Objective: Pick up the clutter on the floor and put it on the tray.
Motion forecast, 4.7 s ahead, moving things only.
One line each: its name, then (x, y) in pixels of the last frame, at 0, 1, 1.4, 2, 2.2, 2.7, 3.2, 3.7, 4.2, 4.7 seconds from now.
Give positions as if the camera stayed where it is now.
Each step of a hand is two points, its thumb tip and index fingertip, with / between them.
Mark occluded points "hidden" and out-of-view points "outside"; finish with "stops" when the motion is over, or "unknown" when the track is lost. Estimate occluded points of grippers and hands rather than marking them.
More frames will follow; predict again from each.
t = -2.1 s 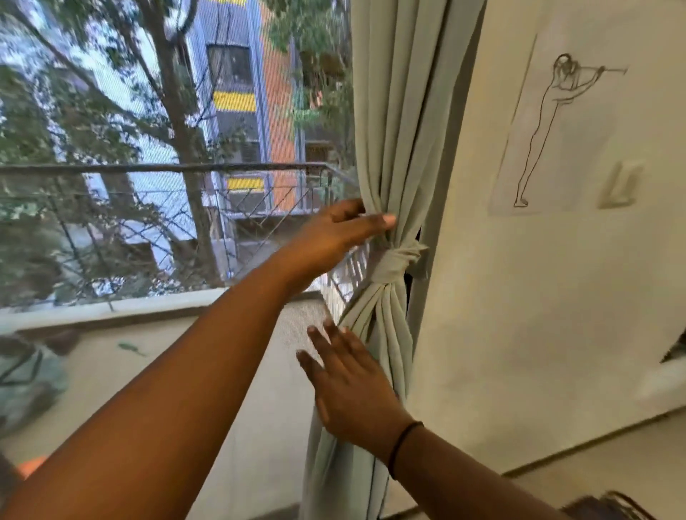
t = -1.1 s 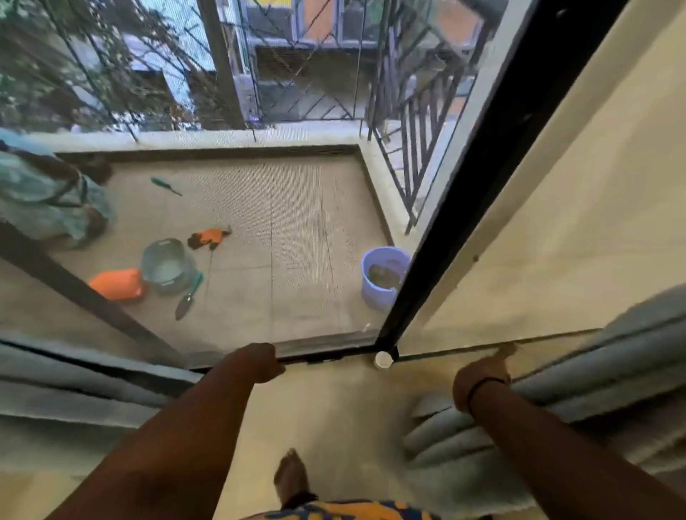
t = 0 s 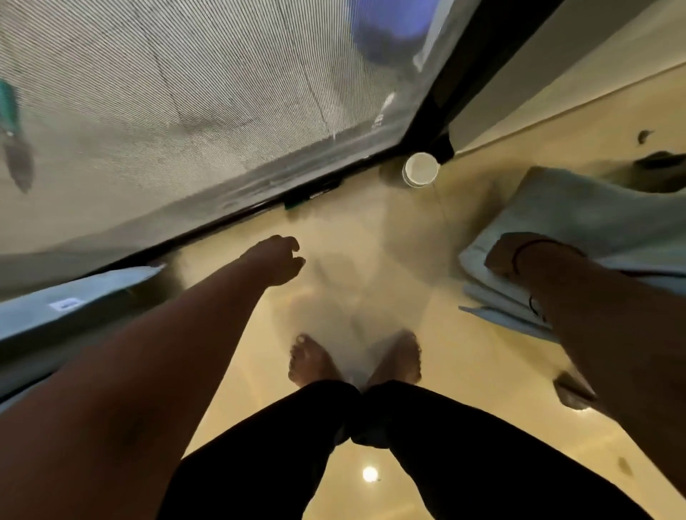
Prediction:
pale green tied curtain: (600, 225) (521, 171) (514, 193) hidden hidden hidden hidden hidden hidden hidden
stack of white paper cups: (420, 169) (412, 167) (395, 217) outside hidden hidden hidden hidden hidden outside
green-capped marker pen: (313, 196) (320, 200) (312, 242) outside hidden hidden hidden hidden hidden outside
left hand: (303, 257)/(294, 244) (295, 216)/(292, 204) (305, 245)/(301, 246) outside unknown
right hand: (489, 248)/(505, 239) (407, 186)/(425, 146) (387, 232)/(407, 196) outside/(460, 513) unknown

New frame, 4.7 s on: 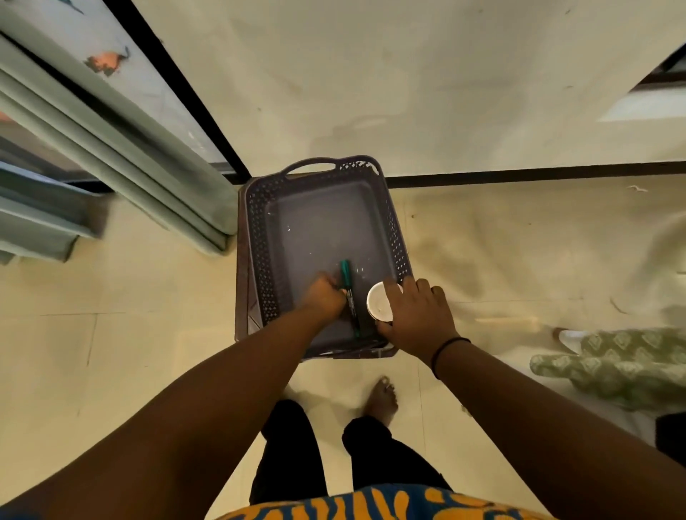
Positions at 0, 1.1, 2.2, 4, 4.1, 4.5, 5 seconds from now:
pale green tied curtain: (43, 214) (43, 214) outside hidden (34, 230) (102, 221) (145, 221)
left hand: (344, 292)/(339, 286) outside outside outside outside outside (2, 206)/(8, 203)
right hand: (384, 334)/(394, 293) outside outside unknown

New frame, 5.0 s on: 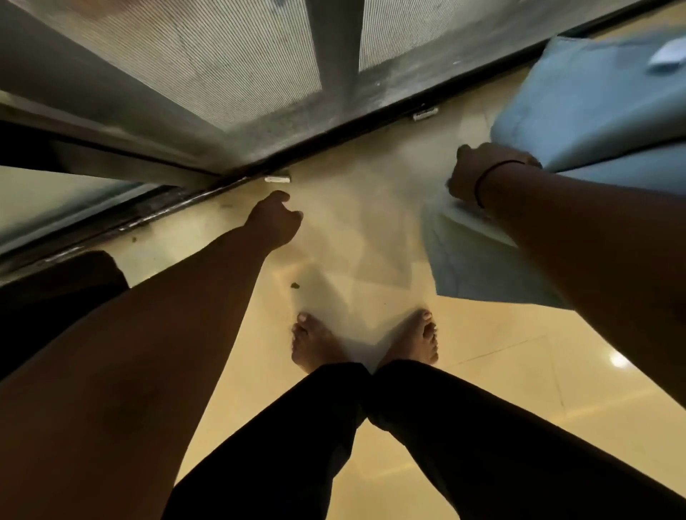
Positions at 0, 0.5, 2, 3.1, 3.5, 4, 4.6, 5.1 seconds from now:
pale green tied curtain: (595, 134) (528, 108) hidden hidden hidden hidden hidden hidden
small white battery: (277, 179) (280, 178) (282, 421) hidden hidden hidden hidden hidden
small white battery: (426, 114) hidden (399, 450) hidden hidden hidden hidden hidden
left hand: (301, 212)/(286, 199) (271, 203)/(278, 178) (323, 409)/(302, 419) unknown
right hand: (458, 181)/(472, 158) (426, 141)/(424, 118) (379, 415)/(380, 409) unknown

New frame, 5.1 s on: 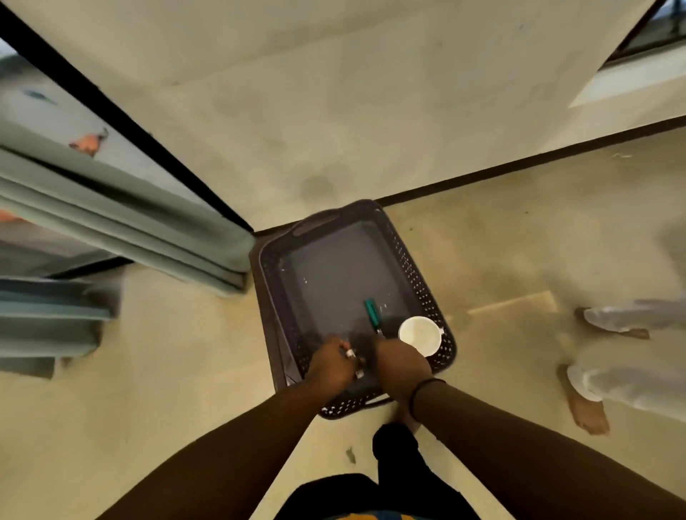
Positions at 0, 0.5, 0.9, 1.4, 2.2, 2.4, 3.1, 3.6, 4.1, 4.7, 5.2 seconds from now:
left hand: (359, 360)/(351, 352) (298, 372)/(294, 372) (98, 440)/(98, 425) outside outside outside outside outside outside outside outside
right hand: (381, 351)/(374, 347) (327, 349)/(325, 338) (159, 397)/(160, 362) outside outside outside outside outside outside outside outside

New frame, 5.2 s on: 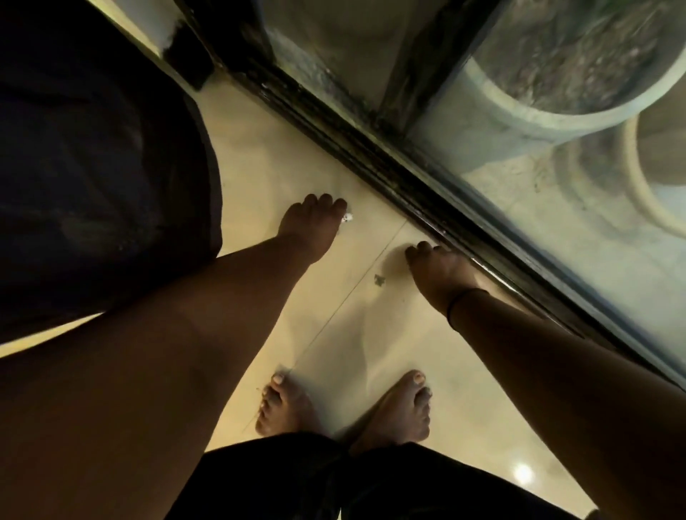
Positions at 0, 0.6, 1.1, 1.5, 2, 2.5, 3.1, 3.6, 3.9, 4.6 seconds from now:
small white battery: (346, 217) outside hidden hidden hidden hidden hidden hidden hidden hidden
left hand: (332, 222)/(335, 204) outside unknown
right hand: (422, 258)/(415, 249) outside unknown

